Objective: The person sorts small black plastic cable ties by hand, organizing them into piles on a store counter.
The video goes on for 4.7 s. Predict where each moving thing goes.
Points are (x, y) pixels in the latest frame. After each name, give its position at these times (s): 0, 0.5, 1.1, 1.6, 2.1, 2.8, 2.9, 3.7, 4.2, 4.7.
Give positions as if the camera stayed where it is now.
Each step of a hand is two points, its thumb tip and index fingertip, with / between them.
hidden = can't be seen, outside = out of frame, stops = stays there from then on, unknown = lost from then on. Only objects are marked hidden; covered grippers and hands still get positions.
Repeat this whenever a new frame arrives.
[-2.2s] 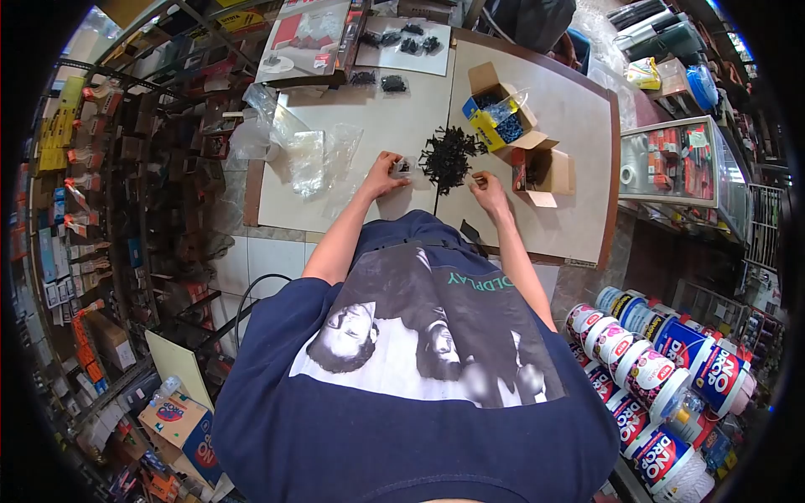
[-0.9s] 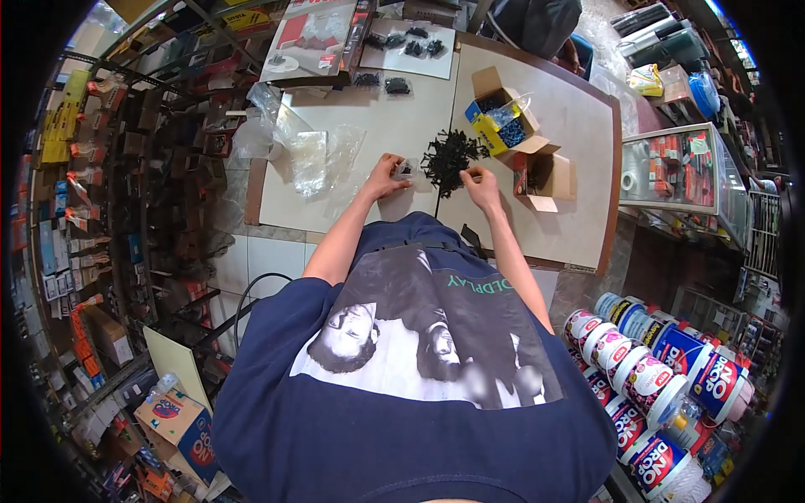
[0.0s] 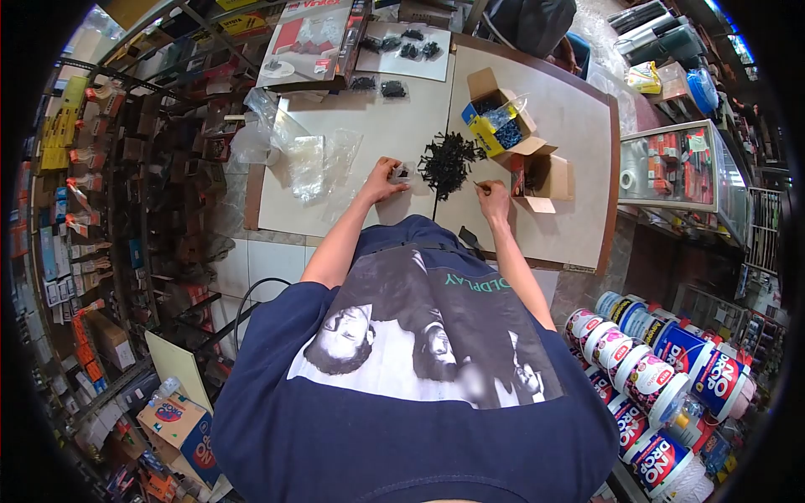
small black screw: (477, 185) (417, 170) hidden hidden hidden hidden hidden hidden hidden hidden
right hand: (478, 188)/(482, 185) (424, 172)/(428, 168) (474, 172)/(481, 167) (474, 178)/(478, 175) (436, 170)/(440, 165) (469, 193)/(473, 186) (473, 193)/(476, 186) (446, 167)/(452, 160) (474, 193)/(477, 185) (463, 181)/(465, 177)

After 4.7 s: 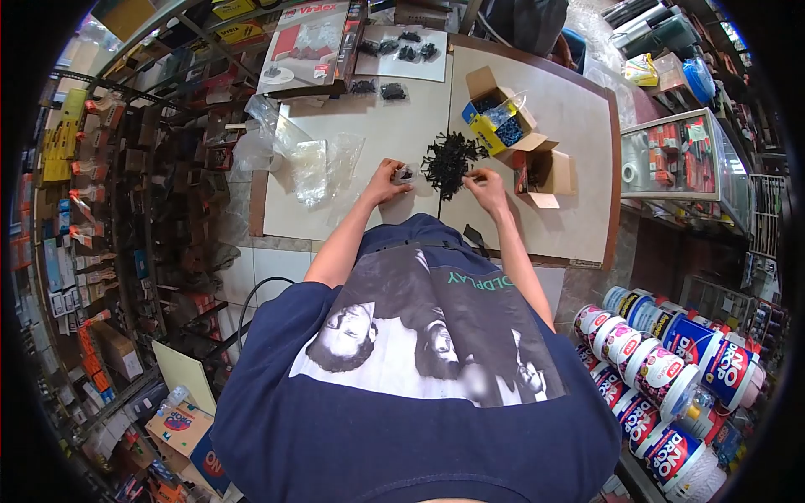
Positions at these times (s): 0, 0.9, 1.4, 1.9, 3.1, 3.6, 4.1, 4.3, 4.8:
right hand: (466, 180)/(469, 176) (471, 186)/(476, 180) (482, 191)/(485, 189) (477, 177)/(480, 177) (474, 191)/(477, 188) (459, 167)/(462, 165) (466, 169)/(470, 170) (472, 183)/(476, 181) (470, 191)/(472, 185)

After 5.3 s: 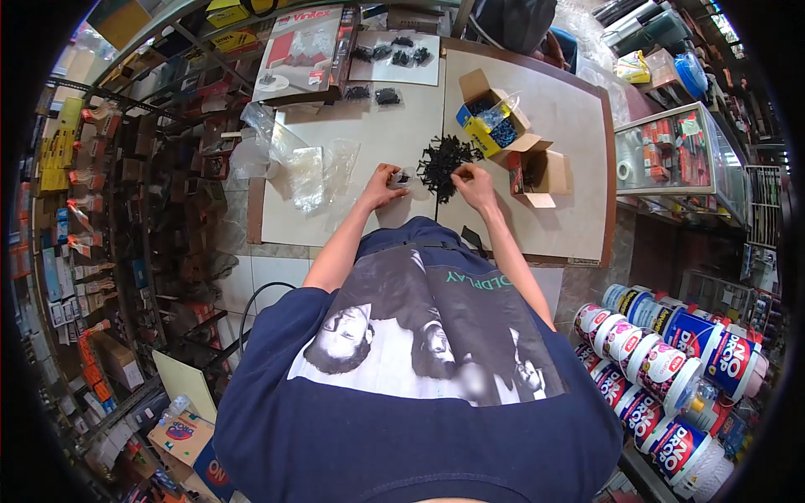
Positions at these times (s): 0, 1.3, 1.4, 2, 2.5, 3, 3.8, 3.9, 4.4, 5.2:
left hand: (407, 193)/(400, 172) (407, 192)/(400, 171) (406, 192)/(400, 171) (406, 193)/(400, 171) (406, 192)/(400, 172) (406, 192)/(400, 171) (406, 193)/(400, 172) (406, 193)/(400, 172) (413, 192)/(392, 161) (424, 193)/(414, 152)
right hand: (454, 177)/(457, 175) (467, 179)/(470, 179) (464, 174)/(466, 173) (463, 175)/(466, 172) (448, 176)/(451, 171) (446, 174)/(451, 170) (447, 160)/(450, 160) (455, 164)/(457, 164) (449, 176)/(453, 176) (461, 176)/(463, 176)

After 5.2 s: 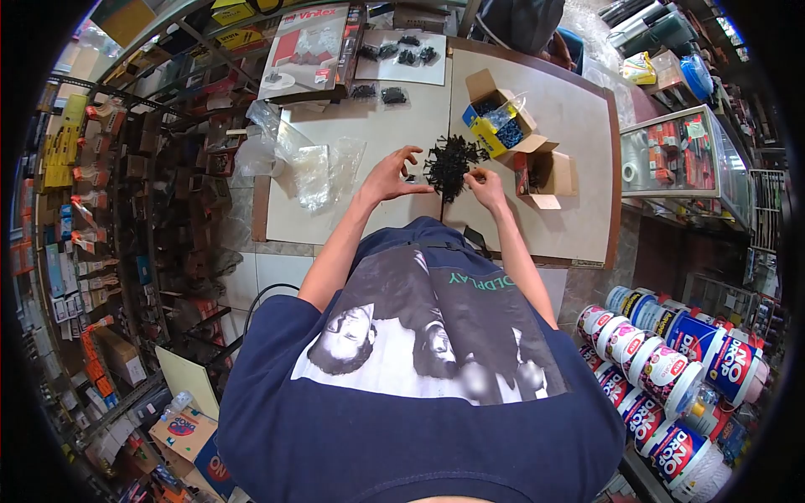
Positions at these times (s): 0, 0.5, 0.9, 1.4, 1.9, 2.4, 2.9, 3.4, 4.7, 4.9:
left hand: (430, 193)/(420, 152) (409, 199)/(402, 166) stops
right hand: (466, 176)/(469, 176) (475, 177)/(477, 165) (480, 184)/(482, 179) (472, 182)/(474, 174) (439, 171)/(446, 162) (470, 190)/(474, 181) (471, 184)/(475, 177) (470, 184)/(474, 177) (467, 178)/(469, 174) (433, 171)/(434, 167)

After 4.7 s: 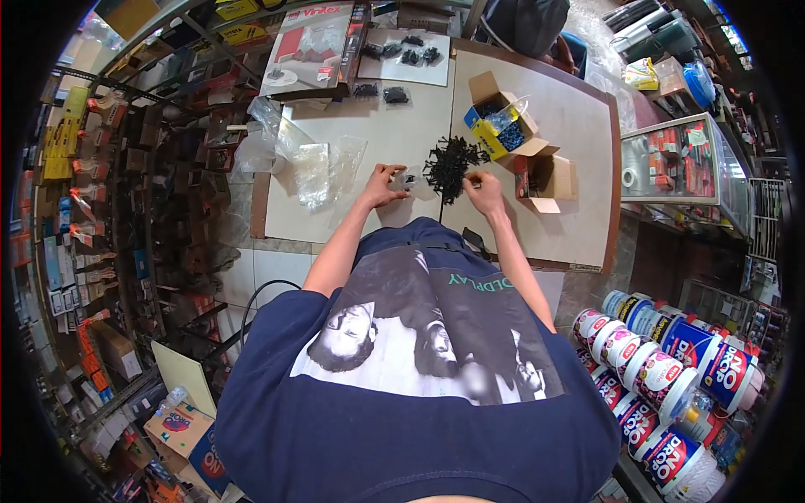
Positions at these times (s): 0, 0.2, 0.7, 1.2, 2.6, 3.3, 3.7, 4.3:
left hand: (408, 197)/(403, 166) (408, 197)/(404, 166) (408, 197)/(402, 166) (408, 197)/(403, 167) (409, 197)/(402, 167) (421, 178)/(412, 165) (416, 195)/(406, 173) (416, 195)/(407, 174)
right hand: (467, 180)/(469, 176) (434, 172)/(435, 168) (484, 184)/(487, 180) (483, 194)/(485, 189) (464, 198)/(469, 186) (430, 165)/(434, 154) (469, 173)/(474, 169) (474, 189)/(475, 178)

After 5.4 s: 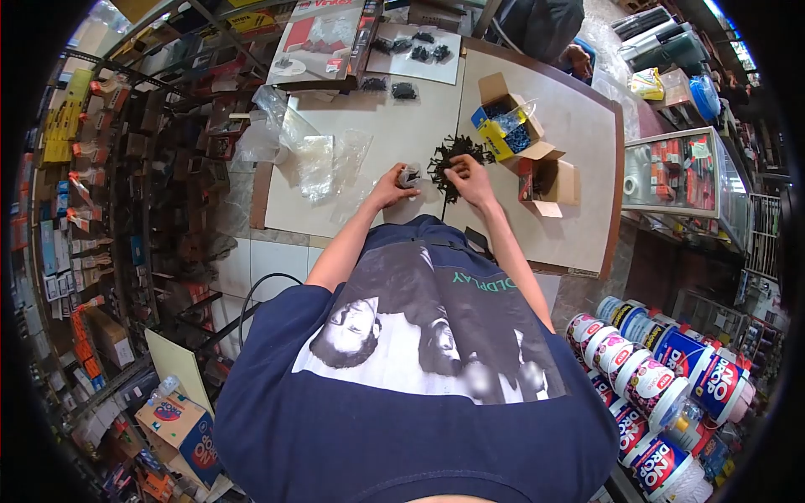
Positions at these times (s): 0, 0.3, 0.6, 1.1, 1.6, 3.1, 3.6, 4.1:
right hand: (447, 172)/(452, 163) (473, 191)/(480, 184) (460, 192)/(468, 182) (475, 187)/(482, 178) (442, 168)/(448, 163) (438, 165)/(441, 156) (473, 192)/(479, 185) (475, 196)/(481, 186)

